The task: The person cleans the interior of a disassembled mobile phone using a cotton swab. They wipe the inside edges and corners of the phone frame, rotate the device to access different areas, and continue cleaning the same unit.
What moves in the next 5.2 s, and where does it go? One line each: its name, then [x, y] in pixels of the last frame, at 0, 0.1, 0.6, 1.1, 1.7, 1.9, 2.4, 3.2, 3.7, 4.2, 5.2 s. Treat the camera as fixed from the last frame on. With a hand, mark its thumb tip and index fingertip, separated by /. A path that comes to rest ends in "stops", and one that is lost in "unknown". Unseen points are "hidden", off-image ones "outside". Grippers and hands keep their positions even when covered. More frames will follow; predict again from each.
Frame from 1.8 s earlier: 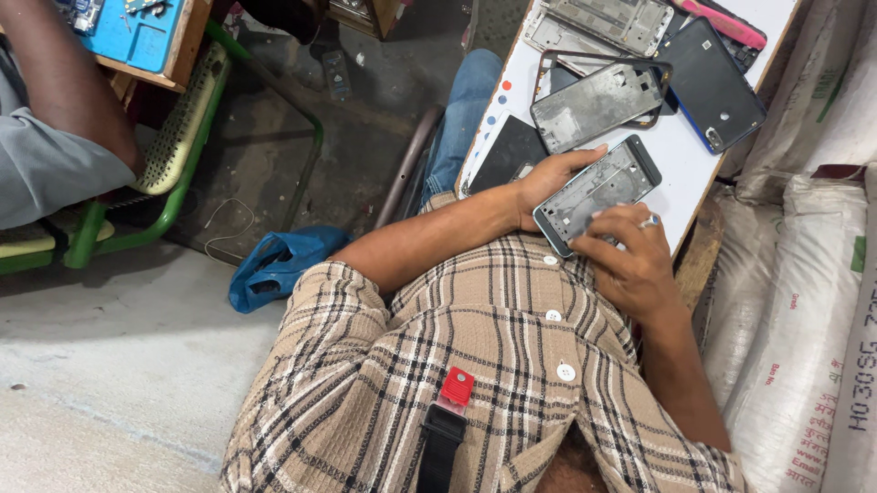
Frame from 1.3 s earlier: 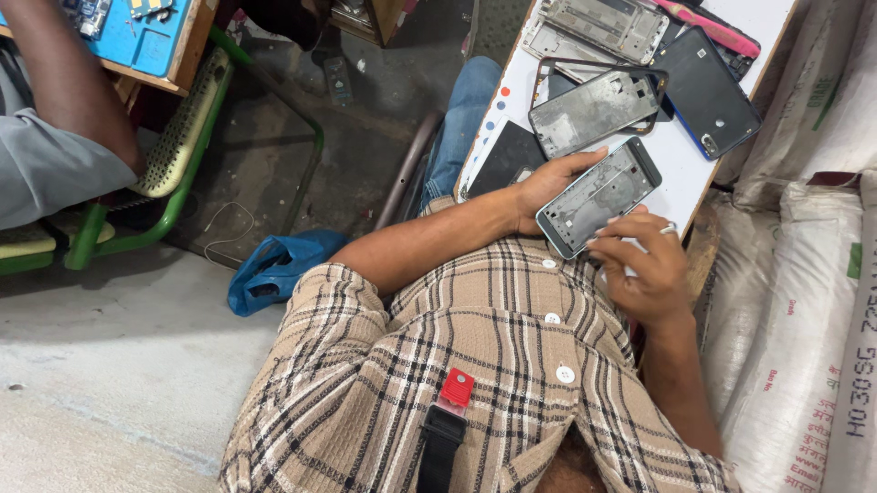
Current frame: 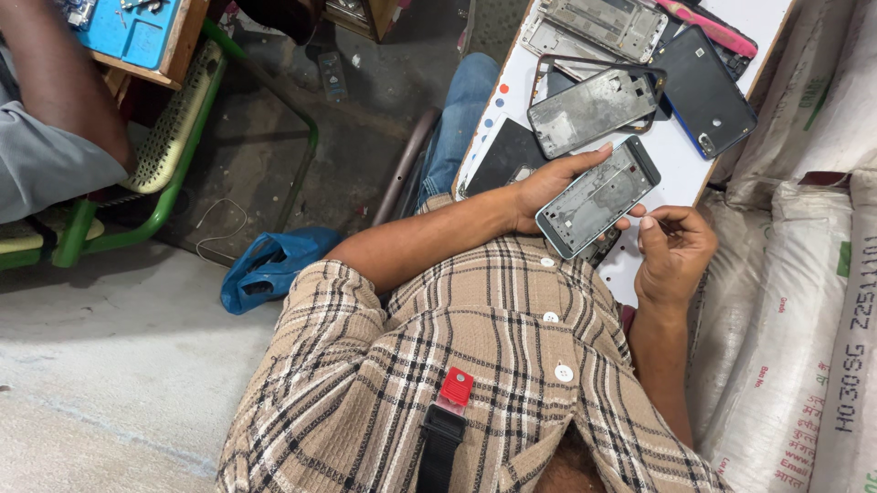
light-blue-edged phone frame with exposed metal interior: [598, 197] [597, 197] [598, 196] [598, 196] [597, 197] [598, 197] [610, 197] [599, 177] [599, 175] [600, 177] [580, 178]
left hand: [607, 146]/[643, 178] [606, 146]/[644, 179] [606, 147]/[639, 183] [605, 147]/[640, 181] [607, 149]/[641, 184] [605, 151]/[638, 184] [618, 166]/[635, 168] [570, 124]/[638, 149] [578, 118]/[641, 148] stops
right hand: [645, 217]/[651, 215] [641, 216]/[650, 214] [649, 213]/[649, 207] [644, 210]/[655, 212] [668, 208]/[663, 192] [674, 209]/[670, 201] [673, 198]/[665, 199] [632, 200]/[628, 208] [619, 201]/[618, 206] [614, 201]/[616, 203] [606, 201]/[609, 206]

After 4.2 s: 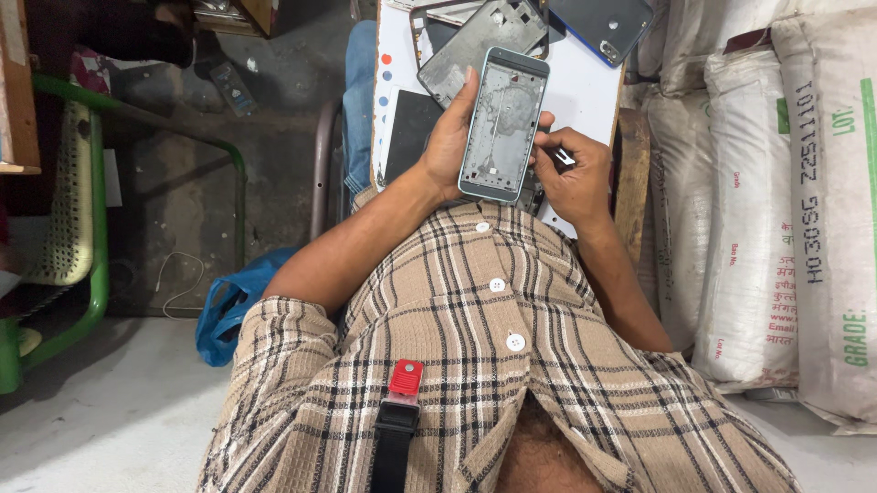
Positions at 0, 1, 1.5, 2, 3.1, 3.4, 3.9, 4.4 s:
light-blue-edged phone frame with exposed metal interior: [504, 126] [483, 135] stops

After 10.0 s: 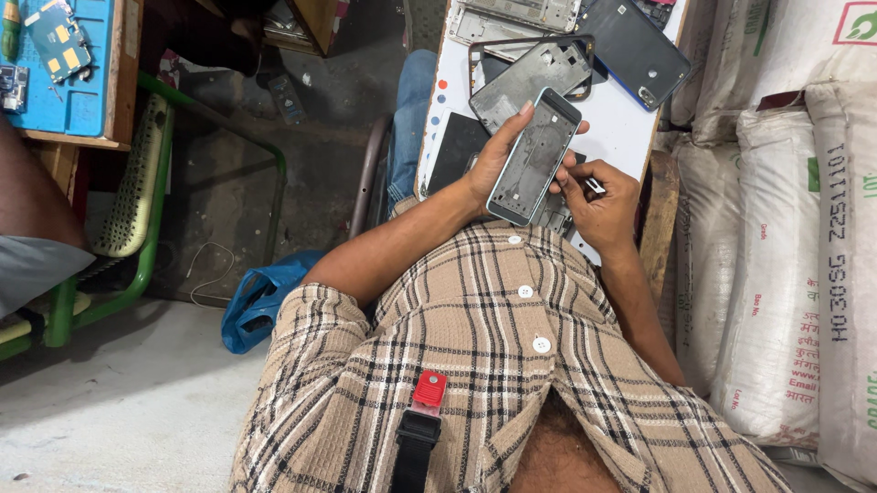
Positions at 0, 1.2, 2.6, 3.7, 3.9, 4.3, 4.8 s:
left hand: [525, 104]/[587, 125] [526, 104]/[587, 125] [525, 103]/[585, 124] [525, 102]/[584, 121] [528, 106]/[578, 123] [548, 119]/[581, 136] [540, 114]/[582, 133]
right hand: [560, 172]/[563, 174] [560, 171]/[564, 176] [560, 169]/[563, 173] [603, 164]/[594, 149] [593, 151]/[589, 133] [585, 131]/[584, 124] [597, 134]/[579, 127]

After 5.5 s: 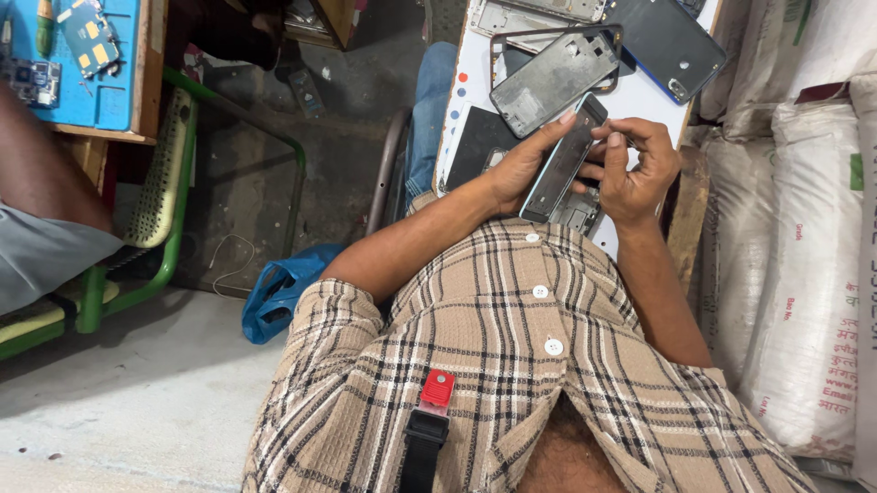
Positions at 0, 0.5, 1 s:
left hand: [564, 116]/[604, 131] [567, 118]/[603, 138] [570, 135]/[607, 107]

